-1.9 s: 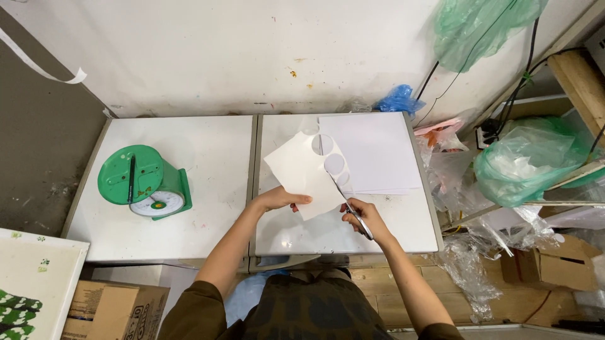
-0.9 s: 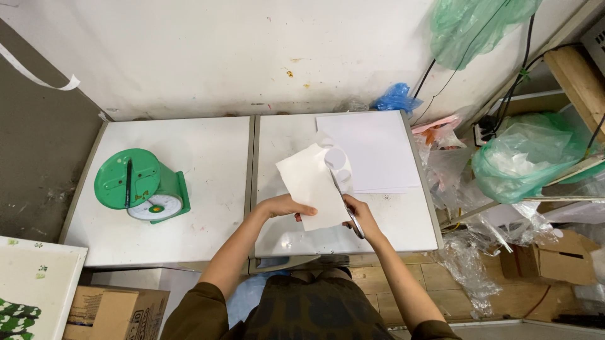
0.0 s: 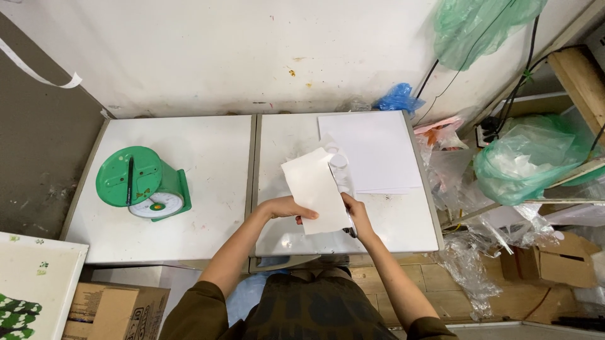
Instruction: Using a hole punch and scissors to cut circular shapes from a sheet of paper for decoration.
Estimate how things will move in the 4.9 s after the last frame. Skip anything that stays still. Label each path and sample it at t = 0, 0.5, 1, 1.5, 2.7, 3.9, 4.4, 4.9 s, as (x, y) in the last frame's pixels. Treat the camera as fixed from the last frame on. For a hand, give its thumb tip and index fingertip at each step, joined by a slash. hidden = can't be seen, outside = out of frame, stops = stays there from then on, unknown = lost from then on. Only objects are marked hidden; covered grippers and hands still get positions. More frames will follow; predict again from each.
white paper sheet: (316, 192) (319, 200) (314, 202) (281, 181) (420, 331) outside outside outside
metal scissors: (347, 212) (347, 210) (341, 213) (355, 212) outside outside stops
paper strip with punched holes: (338, 162) (339, 166) (335, 180) (323, 195) (323, 195) hidden hidden hidden
left hand: (316, 216)/(315, 216) (318, 225)/(316, 225) (313, 226)/(311, 226) (301, 189)/(302, 195) (415, 321)/(415, 310) outside outside outside
right hand: (333, 208)/(334, 203) (333, 201)/(333, 198) (328, 201)/(326, 195) (342, 215)/(346, 209) outside outside outside outside

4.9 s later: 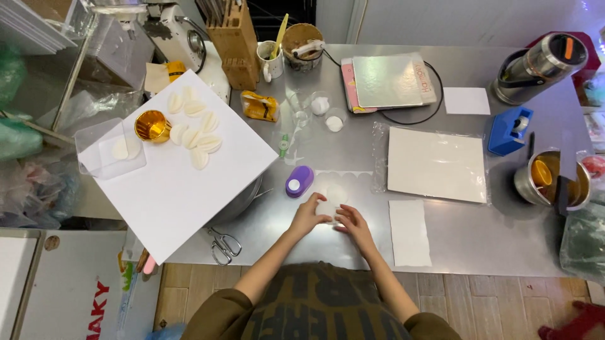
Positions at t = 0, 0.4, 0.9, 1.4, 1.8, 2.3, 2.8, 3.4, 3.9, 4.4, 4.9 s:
bunch of white paper circles: (326, 210) (367, 215) (366, 222) (358, 182) (372, 197) (366, 209) (360, 193) (365, 193) (371, 210) (369, 205) (354, 186)
left hand: (330, 219)/(322, 201) (340, 204)/(333, 187) (338, 204)/(336, 187) (352, 176)/(346, 166) (337, 193)/(337, 183) (335, 200)/(334, 184) (354, 175)/(354, 170) (366, 193)/(363, 187) (327, 227)/(339, 207) (343, 212)/(343, 193) (353, 181)/(356, 171)
right hand: (344, 215)/(343, 205) (371, 209)/(365, 201) (371, 215)/(363, 208) (376, 173)/(358, 169) (388, 183)/(369, 177) (378, 194)/(361, 192) (384, 184)/(358, 178) (372, 181)/(359, 175) (361, 214)/(365, 209) (356, 213)/(364, 203) (367, 195)/(370, 190)

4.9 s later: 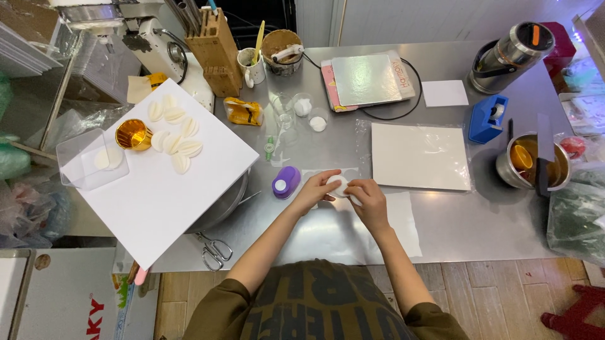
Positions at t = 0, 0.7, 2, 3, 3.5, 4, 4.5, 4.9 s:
bunch of white paper circles: (338, 186) (351, 197) (348, 188) (344, 186) (211, 185) (112, 151) (99, 161) (99, 161)
left hand: (336, 181)/(339, 171) (352, 201)/(354, 180) (343, 197)/(350, 181) (331, 187)/(332, 165) (204, 194)/(199, 175) (102, 150)/(99, 147) (258, 199)/(255, 187) (311, 208)/(313, 196)
right hand: (350, 193)/(351, 189) (372, 182)/(343, 177) (363, 176)/(347, 170) (351, 205)/(368, 167) (326, 201)/(325, 172) (330, 188)/(325, 174) (319, 188)/(316, 175) (339, 217)/(337, 209)

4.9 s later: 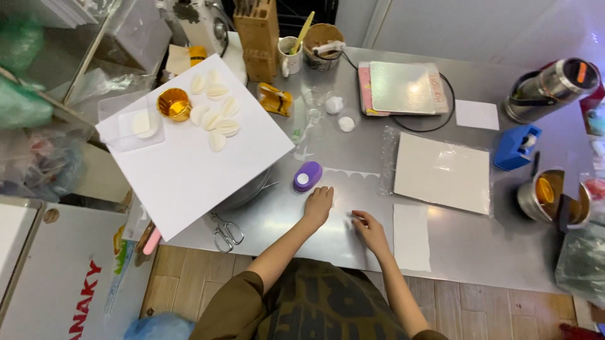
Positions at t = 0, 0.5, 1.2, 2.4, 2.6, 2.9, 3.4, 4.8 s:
single white paper circle: (330, 200) (333, 201) (343, 203) (364, 194) (364, 196) (374, 210) (376, 211) (364, 207)
left hand: (327, 204)/(331, 194) (329, 203)/(329, 188) (341, 200)/(345, 189) (361, 212)/(366, 184) (363, 211)/(358, 200) (373, 225)/(375, 206) (375, 227)/(370, 218) (361, 200)/(364, 192)
right hand: (355, 218)/(354, 210) (350, 222)/(347, 215) (351, 205)/(350, 195) (372, 202)/(373, 196) (369, 203)/(372, 198) (385, 206)/(365, 200) (380, 215)/(361, 194) (367, 205)/(366, 199)

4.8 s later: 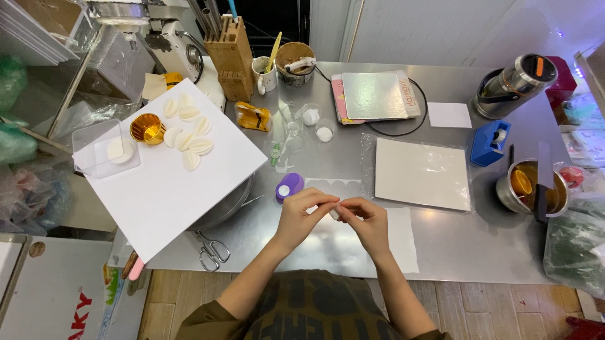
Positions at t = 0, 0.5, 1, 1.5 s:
single white paper circle: (336, 211) (334, 201) (308, 206) (246, 197)
left hand: (331, 204)/(334, 196) (332, 200)/(328, 197) (304, 207)/(301, 203) (232, 199)/(226, 195)
right hand: (341, 209)/(340, 204) (340, 203)/(340, 201) (314, 203)/(314, 202) (260, 190)/(260, 188)

